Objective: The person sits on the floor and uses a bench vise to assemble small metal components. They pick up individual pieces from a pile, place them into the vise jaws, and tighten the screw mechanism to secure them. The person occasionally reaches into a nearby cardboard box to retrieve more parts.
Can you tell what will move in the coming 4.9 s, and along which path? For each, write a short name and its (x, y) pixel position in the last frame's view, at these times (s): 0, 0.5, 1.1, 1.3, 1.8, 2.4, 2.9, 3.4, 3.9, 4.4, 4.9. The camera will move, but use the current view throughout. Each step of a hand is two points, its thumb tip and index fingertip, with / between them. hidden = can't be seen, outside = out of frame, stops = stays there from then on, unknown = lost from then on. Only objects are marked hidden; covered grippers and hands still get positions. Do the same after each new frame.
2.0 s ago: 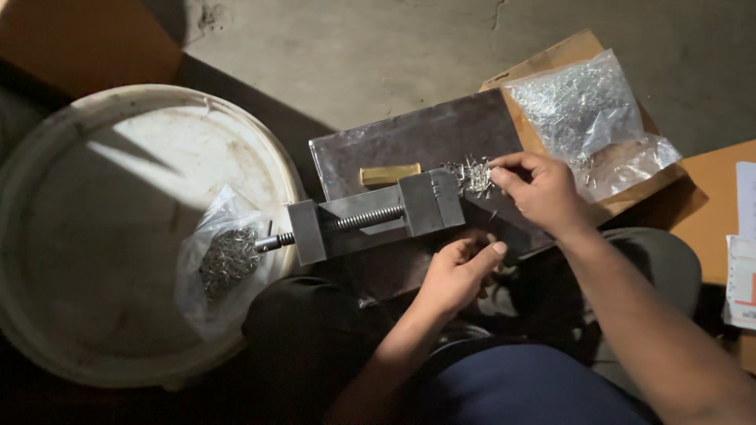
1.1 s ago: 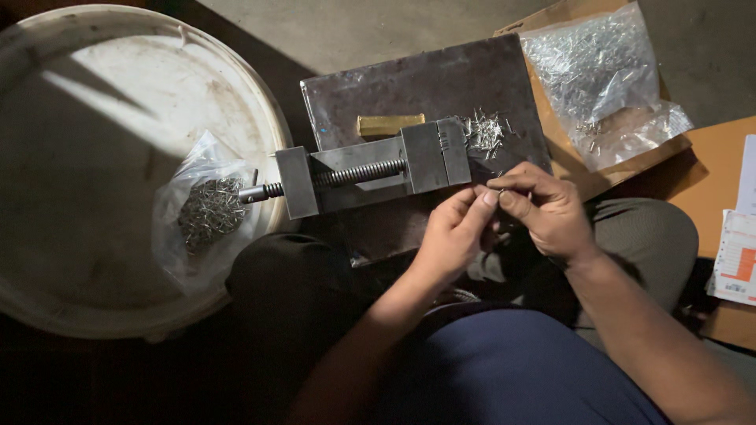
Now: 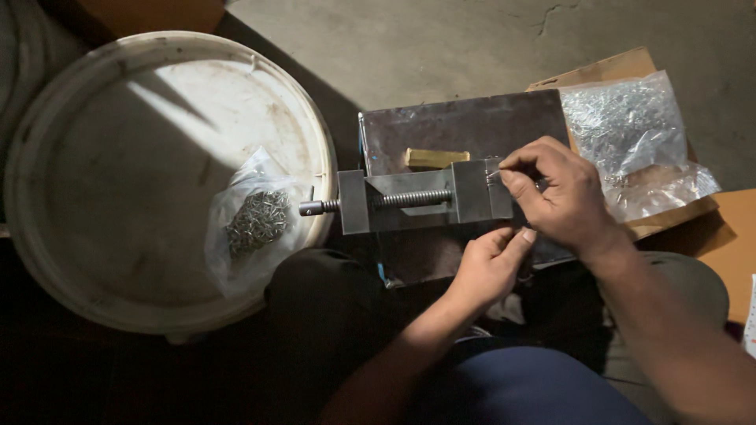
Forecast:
small silver metal pin: hidden hidden (551, 226) (553, 224) (510, 161) (506, 170) (506, 168) hidden hidden hidden hidden
small silver metal pin: hidden hidden hidden hidden (545, 219) (544, 222) (543, 221) (549, 223) (554, 225) (560, 227) (530, 175)
left hand: (528, 234)/(533, 247) (539, 228)/(542, 248) (545, 229)/(552, 240) (552, 229)/(559, 236) (552, 234)/(555, 242) (553, 235)/(556, 241) (552, 235)/(553, 240) (550, 258)/(547, 263) (568, 247)/(552, 250) (558, 234)/(557, 248) (563, 238)/(563, 247)
right hand: (506, 171)/(509, 165) (515, 169)/(514, 156) (562, 233)/(560, 227) (568, 230)/(561, 224) (524, 166)/(526, 155) (519, 174)/(519, 162) (520, 174)/(514, 162) (575, 220)/(573, 210) (577, 210)/(577, 203) (565, 230)/(561, 222) (544, 178)/(551, 166)

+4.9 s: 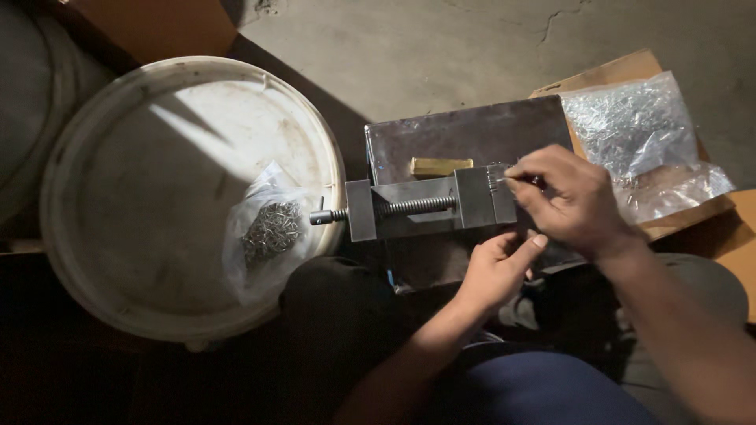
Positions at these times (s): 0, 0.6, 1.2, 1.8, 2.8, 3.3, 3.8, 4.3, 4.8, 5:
small silver metal pin: hidden hidden hidden (559, 182) (548, 250) (548, 256) (549, 251) (551, 247) (552, 243) (547, 238)
left hand: (542, 240)/(544, 248) (548, 244)/(551, 249) (541, 251)/(542, 258) (545, 253)/(545, 258) (556, 262)/(557, 246) (554, 269)/(554, 264) (546, 257)/(550, 250) (535, 251)/(541, 262) stops
right hand: (513, 182)/(519, 170) (501, 178)/(504, 168) (561, 186)/(560, 173) (567, 192)/(571, 178) (566, 245)/(558, 249) (561, 249)/(557, 248) (554, 252)/(547, 257) (555, 237)/(549, 239) stops

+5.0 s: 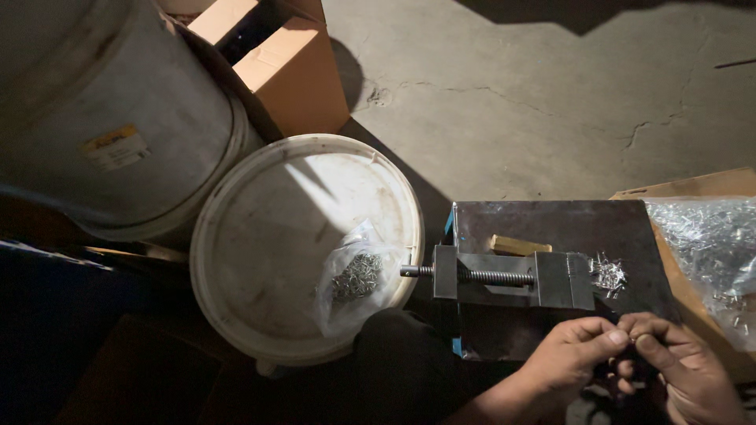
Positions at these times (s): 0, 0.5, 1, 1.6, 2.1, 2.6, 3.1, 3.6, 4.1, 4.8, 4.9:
small silver metal pin: (629, 329) (613, 308) (596, 285) (574, 291) (573, 283) (575, 286) hidden hidden hidden hidden hidden
small silver metal pin: hidden hidden hidden hidden hidden hidden hidden (620, 335) (576, 285) hidden hidden
left hand: (615, 339)/(616, 353) (619, 340)/(620, 359) (612, 341)/(621, 355) (613, 343)/(621, 357) (615, 343)/(624, 356) (619, 345)/(627, 359) (612, 341)/(622, 356) (610, 339)/(627, 360) (623, 348)/(630, 360) (653, 394)/(639, 409) (643, 401)/(629, 409)
right hand: (641, 337)/(627, 329) (636, 355)/(632, 341) (604, 298)/(608, 293) (584, 298)/(588, 289) (583, 288)/(589, 280) (583, 292)/(589, 283) (632, 326)/(632, 314) (637, 337)/(638, 332) (585, 287)/(590, 277) (652, 298)/(650, 289) (645, 315)/(644, 305)

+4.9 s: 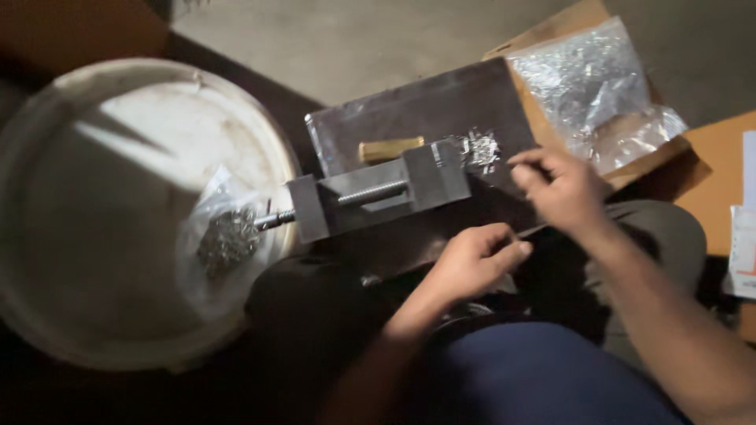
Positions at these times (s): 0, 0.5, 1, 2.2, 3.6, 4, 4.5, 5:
left hand: (523, 248)/(515, 258) (418, 197)/(421, 199) (431, 179)/(432, 181) (472, 203)/(482, 205) (464, 209)/(470, 218) (463, 208)/(468, 216) (467, 218)/(466, 228) (467, 217)/(468, 224)
right hand: (516, 169)/(515, 159) (472, 182)/(468, 178) (451, 196)/(443, 194) (447, 133)/(450, 124) (492, 147)/(493, 137) (478, 162)/(483, 155) (465, 156)/(435, 137) (490, 191)/(494, 196)

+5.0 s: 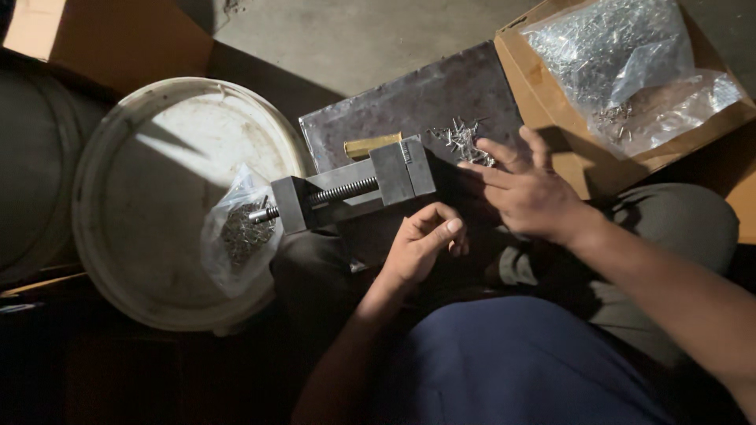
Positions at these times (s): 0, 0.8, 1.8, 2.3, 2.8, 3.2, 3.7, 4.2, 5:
small silver metal pin: hidden hidden (487, 207) (482, 217) (473, 214) (467, 212) (440, 169) (468, 212) (460, 214)
left hand: (455, 223)/(458, 230) (456, 228)/(455, 239) (477, 218)/(479, 200) (473, 222)/(478, 226) (467, 221)/(472, 228) (458, 219)/(468, 224) (444, 209)/(459, 219) (453, 224)/(465, 220) (451, 225)/(460, 223)
right hand: (488, 194)/(494, 198) (499, 188)/(490, 178) (501, 196)/(496, 213) (492, 215)/(490, 214) (482, 217)/(481, 214) (476, 216)/(476, 213) (454, 166)/(453, 163) (486, 212)/(484, 207) (472, 215)/(471, 209)

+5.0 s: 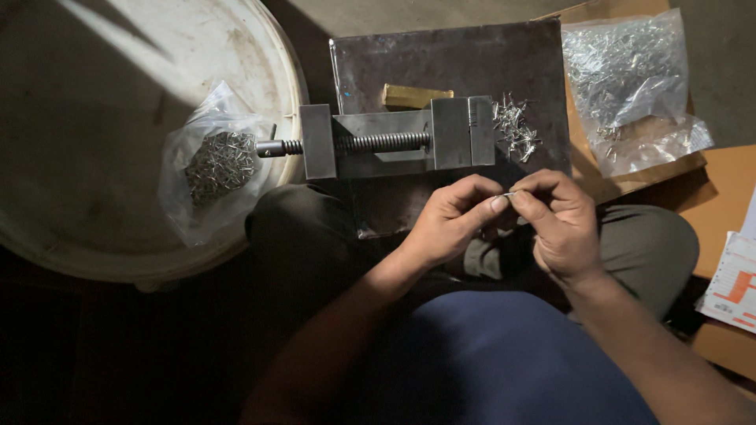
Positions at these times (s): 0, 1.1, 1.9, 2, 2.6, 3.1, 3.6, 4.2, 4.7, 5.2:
small silver metal pin: (508, 195) (512, 190) (479, 123) (478, 122) hidden hidden hidden hidden hidden hidden
small silver metal pin: hidden hidden (511, 195) (510, 195) (502, 193) (489, 126) (479, 123) (479, 120) (475, 131) hidden
right hand: (519, 198)/(520, 192) (526, 188)/(524, 184) (486, 126)/(490, 119) (484, 126)/(488, 116) (509, 203)/(512, 191) (503, 130)/(505, 126) (490, 122)/(494, 122) (491, 119)/(495, 117) (485, 137)/(488, 128) (566, 125)/(565, 117)

